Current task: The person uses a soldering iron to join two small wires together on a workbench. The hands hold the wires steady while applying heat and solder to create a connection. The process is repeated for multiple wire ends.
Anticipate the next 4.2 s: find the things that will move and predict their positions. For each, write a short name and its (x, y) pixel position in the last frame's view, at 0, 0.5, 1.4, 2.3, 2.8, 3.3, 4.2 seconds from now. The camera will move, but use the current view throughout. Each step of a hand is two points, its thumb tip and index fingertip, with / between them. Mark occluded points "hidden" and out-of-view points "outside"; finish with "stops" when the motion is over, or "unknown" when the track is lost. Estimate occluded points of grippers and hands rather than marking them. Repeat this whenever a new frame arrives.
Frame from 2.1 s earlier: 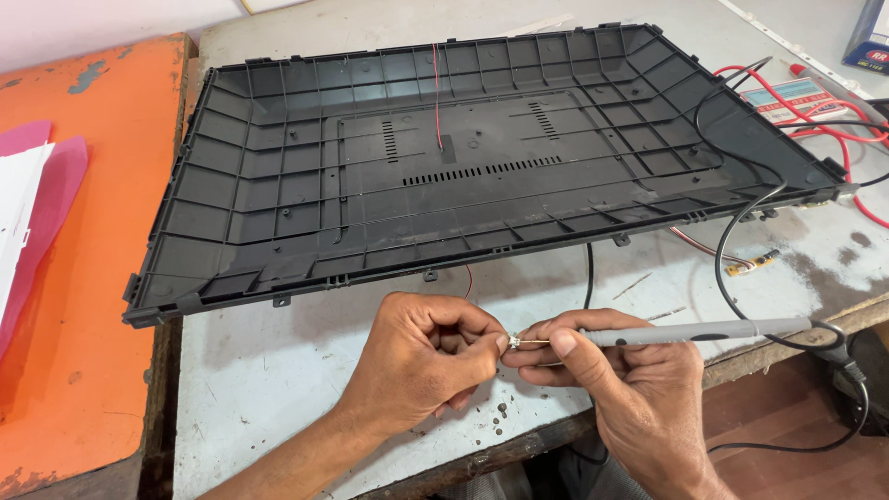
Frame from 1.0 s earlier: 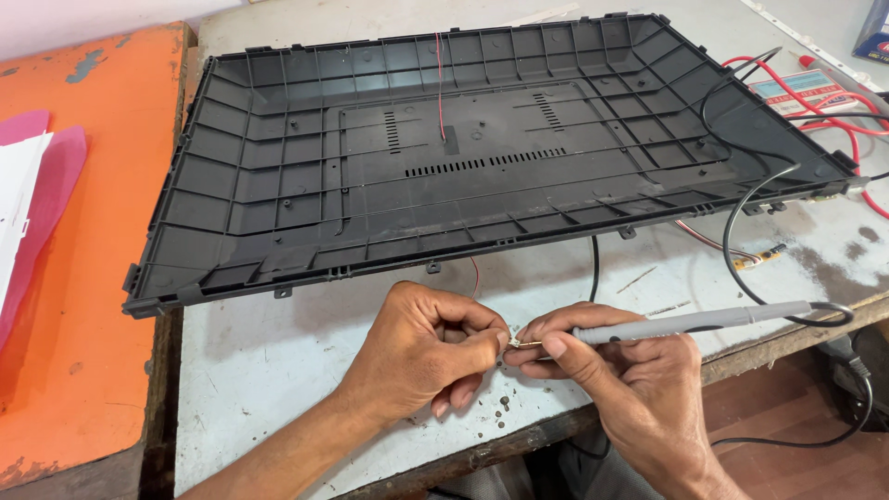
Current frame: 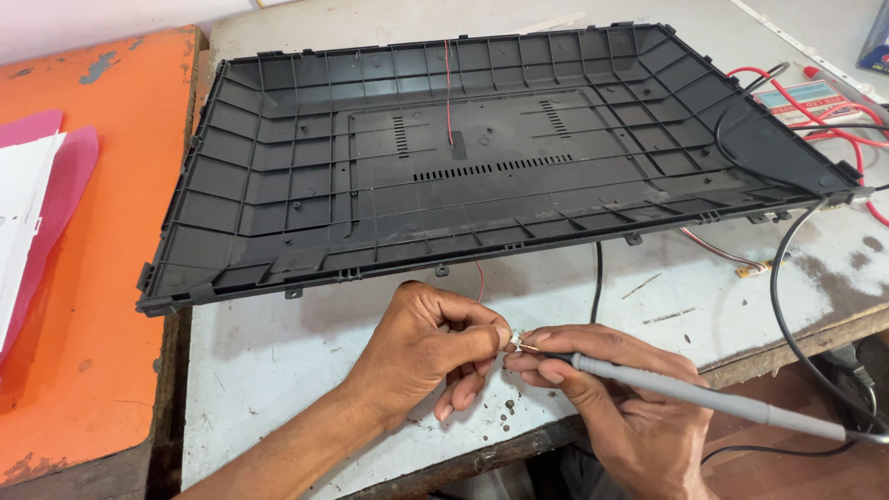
grey pen-shaped probe tool with black cord: (681, 390) (683, 403) (684, 388) (678, 358) (676, 355) (672, 344) (659, 323)
right hand: (552, 359)/(545, 337) (555, 357)/(548, 338) (554, 358)/(544, 337) (558, 346)/(542, 332) (556, 344)/(539, 332) (557, 343)/(543, 335) (557, 335)/(540, 333)

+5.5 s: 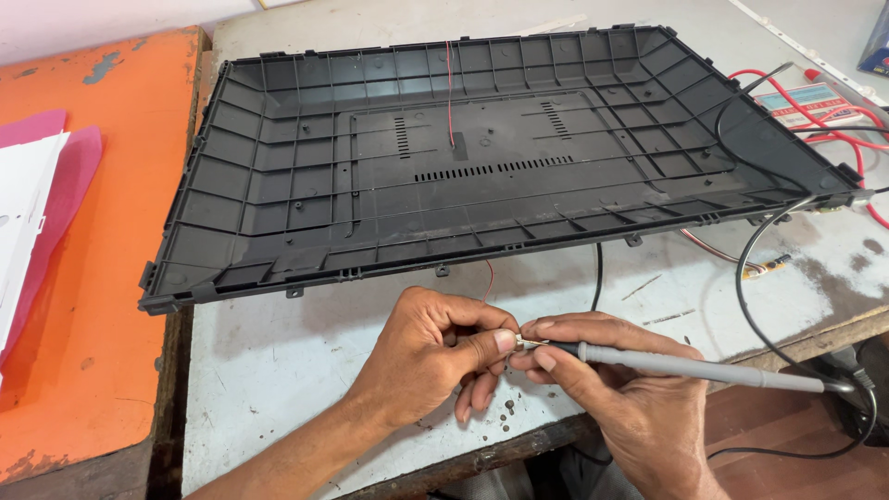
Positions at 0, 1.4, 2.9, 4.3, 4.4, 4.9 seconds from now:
grey pen-shaped probe tool with black cord: (674, 365) (695, 385) (685, 414) (659, 349) (656, 347) (651, 351)
thin red wire with small white connector: (520, 340) (536, 347) (519, 360) (519, 369) stops
left hand: (508, 336)/(524, 348) (526, 348)/(531, 361) (508, 366)/(514, 369) (509, 383)/(518, 370) (511, 383)/(519, 372) (504, 389)/(519, 377)
right hand: (549, 353)/(541, 329) (545, 360)/(561, 354) (539, 370)/(551, 368) (558, 378)/(553, 366) (556, 378)/(551, 366) (545, 386)/(544, 372)

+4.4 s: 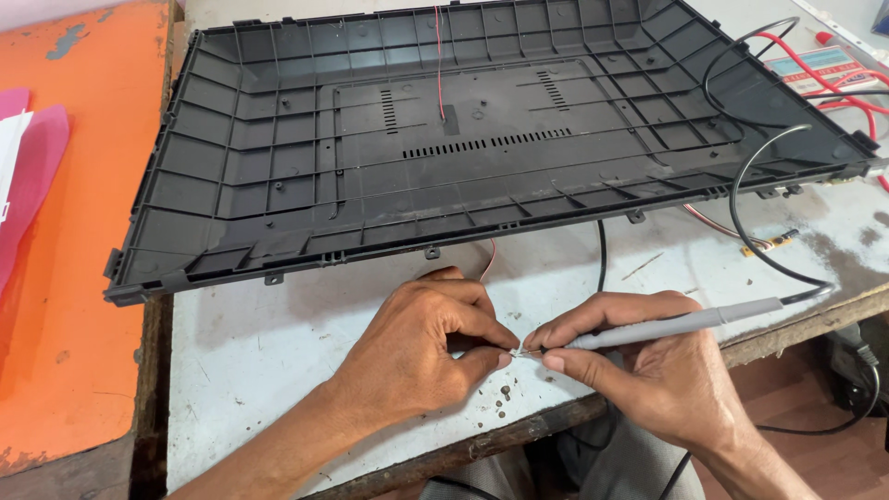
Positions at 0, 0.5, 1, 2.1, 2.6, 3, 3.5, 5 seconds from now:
grey pen-shaped probe tool with black cord: (656, 328) (650, 332) (649, 326) (647, 322) (645, 324) (644, 326) (639, 324) (640, 445)
right hand: (554, 360)/(548, 348) (542, 368)/(541, 355) (545, 361)/(549, 344) (549, 360)/(552, 352) (543, 360)/(546, 352) (539, 359)/(540, 351) (534, 356)/(535, 348) (529, 385)/(543, 381)

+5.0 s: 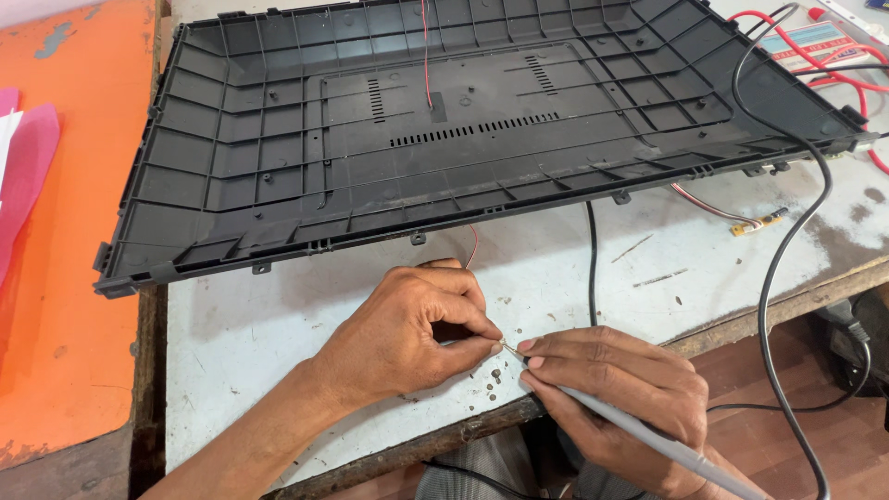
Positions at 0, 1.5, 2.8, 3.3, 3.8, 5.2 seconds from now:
grey pen-shaped probe tool with black cord: (632, 425) (597, 457) (593, 420) (600, 420) (602, 423) (632, 411)
thin red wire with small white connector: (500, 343) (501, 345) (502, 338) (508, 340) (510, 341) (521, 331)
left hand: (495, 354)/(498, 345) (499, 359)/(494, 355) (496, 344)/(498, 344) (498, 354)/(499, 346) (498, 350)/(503, 346) (515, 345)/(512, 337)
right hand: (523, 370)/(536, 365) (522, 382)/(523, 371) (511, 359)/(531, 358) (516, 366)/(555, 363) (520, 368)/(559, 365) (532, 335)/(562, 343)

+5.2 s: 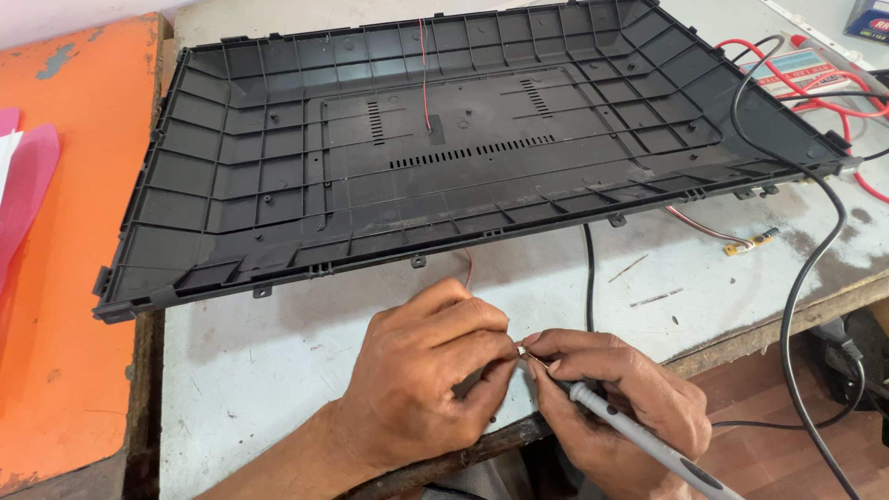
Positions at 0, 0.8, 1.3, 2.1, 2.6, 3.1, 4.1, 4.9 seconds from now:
grey pen-shaped probe tool with black cord: (632, 431) (636, 440) (640, 444) (668, 419) (669, 377) (661, 355) (653, 372) (653, 359)
thin red wire with small white connector: (520, 350) (526, 358) (517, 366) (509, 372) (506, 369) (513, 371) (509, 376) (507, 378)
left hand: (514, 364)/(511, 356) (518, 373)/(508, 362) (505, 382)/(506, 376) (496, 390)/(492, 388) (482, 378)/(489, 381) (493, 377)/(502, 381) (478, 391)/(498, 385) (482, 391)/(495, 390)
right hand: (531, 353)/(561, 362) (533, 355)/(564, 370) (522, 367)/(559, 376) (529, 390)/(549, 377) (561, 385)/(551, 368) (562, 379)/(589, 374) (553, 390)/(575, 379) (553, 385)/(581, 379)

